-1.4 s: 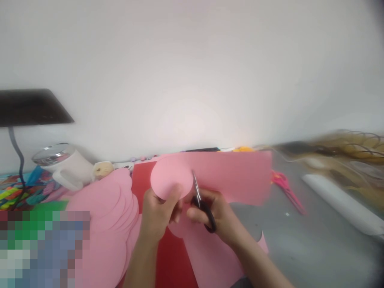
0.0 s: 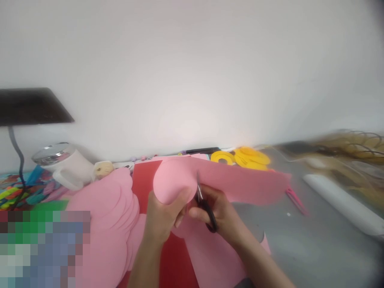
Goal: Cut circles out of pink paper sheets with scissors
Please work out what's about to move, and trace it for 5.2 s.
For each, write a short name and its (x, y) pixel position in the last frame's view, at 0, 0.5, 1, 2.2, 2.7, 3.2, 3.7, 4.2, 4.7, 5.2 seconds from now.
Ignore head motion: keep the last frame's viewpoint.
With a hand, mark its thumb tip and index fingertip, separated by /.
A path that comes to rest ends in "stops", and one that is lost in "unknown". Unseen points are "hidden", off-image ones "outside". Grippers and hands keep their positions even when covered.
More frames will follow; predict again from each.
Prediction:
long pink paper sheet: (236, 184) (236, 184) (235, 184) (228, 198) (227, 198) (226, 198) (226, 199) (230, 204) (234, 199) (233, 196)
right hand: (188, 215)/(191, 208) (187, 214)/(193, 210) (187, 214)/(185, 207) (184, 210)/(196, 206) (184, 212)/(197, 208) (186, 210)/(190, 202) (186, 208)/(191, 204) (185, 211)/(193, 206) (186, 207)/(195, 203) (185, 209)/(203, 209)

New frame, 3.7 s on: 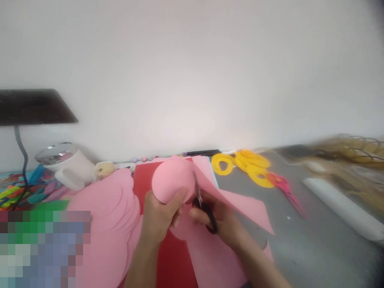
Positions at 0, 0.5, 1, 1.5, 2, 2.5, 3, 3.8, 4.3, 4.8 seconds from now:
long pink paper sheet: (226, 201) (231, 206) (234, 201) (234, 198) (232, 195) (230, 193) (199, 242) stops
right hand: (186, 209)/(192, 206) (186, 212)/(193, 208) (186, 208)/(196, 205) (186, 211)/(204, 211) (186, 210)/(191, 198) (185, 213)/(193, 206) (184, 214)/(196, 209) (184, 211)/(186, 206) (184, 212)/(189, 208) (185, 210)/(191, 210)

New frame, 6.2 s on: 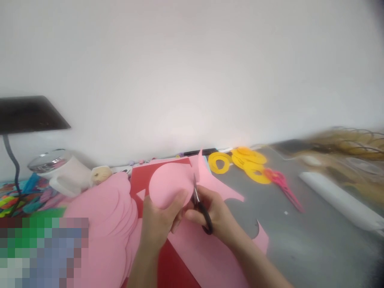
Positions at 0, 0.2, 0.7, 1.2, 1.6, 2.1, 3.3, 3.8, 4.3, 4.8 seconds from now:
left hand: (185, 191)/(175, 222) (185, 192)/(172, 224) (184, 193)/(172, 223) (183, 193)/(172, 221) (182, 193)/(170, 221) (185, 194)/(165, 218) stops
right hand: (183, 219)/(186, 205) (181, 220)/(188, 207) (179, 218)/(191, 210) (180, 213)/(188, 211) (179, 214)/(188, 209) (180, 218)/(194, 209) (181, 214)/(193, 210) (183, 215)/(189, 209) (181, 218)/(197, 208) (182, 216)/(198, 210)

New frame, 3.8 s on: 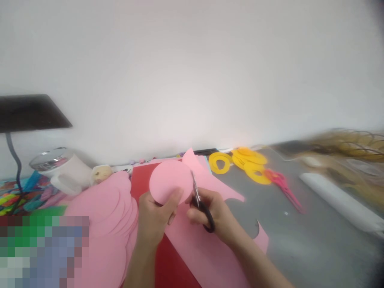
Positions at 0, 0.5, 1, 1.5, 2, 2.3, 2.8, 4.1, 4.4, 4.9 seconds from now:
left hand: (181, 190)/(169, 217) (184, 195)/(165, 219) (182, 193)/(166, 217) (180, 191)/(165, 213) (183, 194)/(171, 217) (183, 193)/(170, 216) (180, 190)/(165, 211) stops
right hand: (183, 214)/(190, 208) (182, 216)/(197, 207) (183, 215)/(199, 209) (183, 211)/(192, 207) (182, 213)/(198, 206) (183, 212)/(199, 207) (183, 211)/(198, 207) (183, 209)/(198, 205) stops

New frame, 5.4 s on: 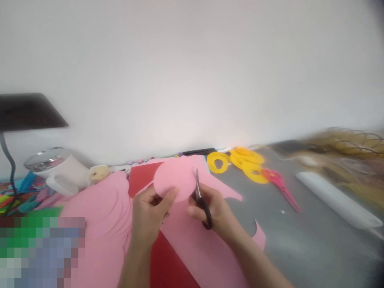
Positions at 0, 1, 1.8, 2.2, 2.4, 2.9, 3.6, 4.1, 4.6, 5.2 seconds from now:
black-handled scissors: (201, 202) (203, 199) (213, 192) (199, 203) (197, 208) (199, 208) stops
pink paper circle: (175, 179) (174, 179) (175, 185) (167, 184) (167, 183) (170, 184) (170, 184) (169, 184) stops
left hand: (176, 188)/(166, 209) (174, 187)/(160, 207) (186, 194)/(177, 221) (179, 190)/(170, 219) (179, 190)/(172, 217) (182, 190)/(177, 219) (182, 190)/(179, 219) (182, 190)/(178, 217) (180, 189)/(173, 217) (179, 188)/(172, 217)
right hand: (180, 212)/(198, 206) (183, 204)/(192, 201) (193, 192)/(198, 182) (181, 217)/(192, 209) (181, 219)/(188, 212) (182, 220)/(188, 211) (183, 218)/(184, 212) (182, 218)/(184, 212) (177, 216)/(187, 213) (179, 210)/(187, 206)

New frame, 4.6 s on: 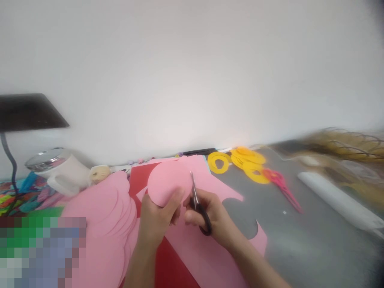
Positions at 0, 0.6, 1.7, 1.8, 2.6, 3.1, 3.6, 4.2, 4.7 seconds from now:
right hand: (178, 217)/(188, 214) (180, 211)/(187, 206) (179, 218)/(192, 209) (180, 218)/(193, 209) (180, 214)/(189, 211) (179, 214)/(188, 209) (179, 214)/(188, 210) (180, 214)/(192, 209) (180, 214)/(187, 209)

